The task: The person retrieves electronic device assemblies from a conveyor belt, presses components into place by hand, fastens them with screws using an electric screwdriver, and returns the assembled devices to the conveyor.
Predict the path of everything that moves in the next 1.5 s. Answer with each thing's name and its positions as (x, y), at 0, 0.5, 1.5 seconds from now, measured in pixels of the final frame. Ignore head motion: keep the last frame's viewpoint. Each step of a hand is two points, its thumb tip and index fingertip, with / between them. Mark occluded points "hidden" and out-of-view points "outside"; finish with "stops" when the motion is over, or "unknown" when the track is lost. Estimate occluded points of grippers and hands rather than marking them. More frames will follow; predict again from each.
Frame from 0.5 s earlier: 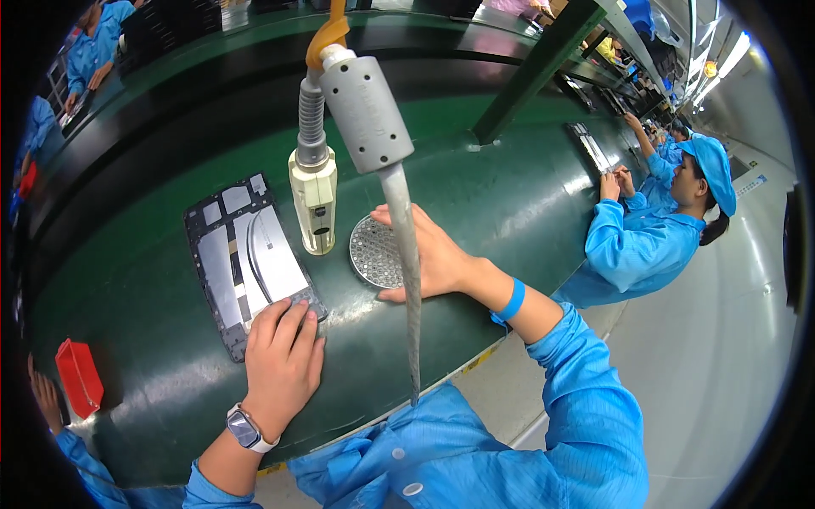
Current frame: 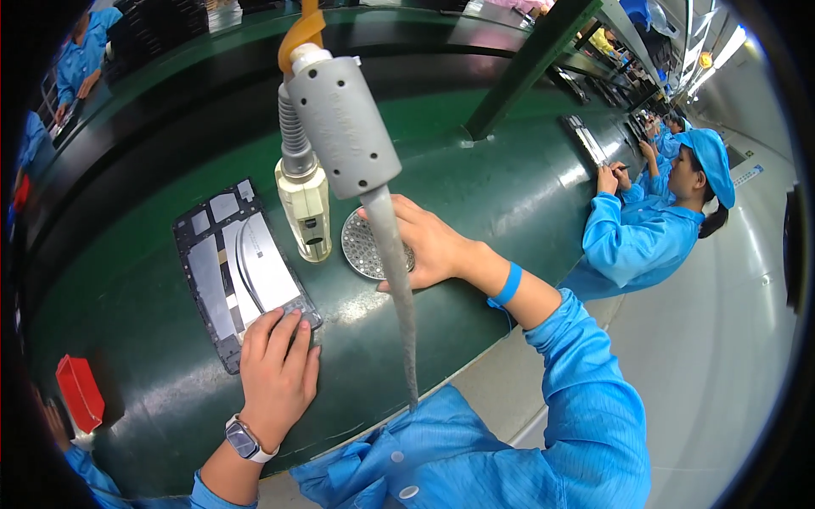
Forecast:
right hand: (387, 283)/(363, 214) (377, 281)/(357, 218) (370, 291)/(354, 229)

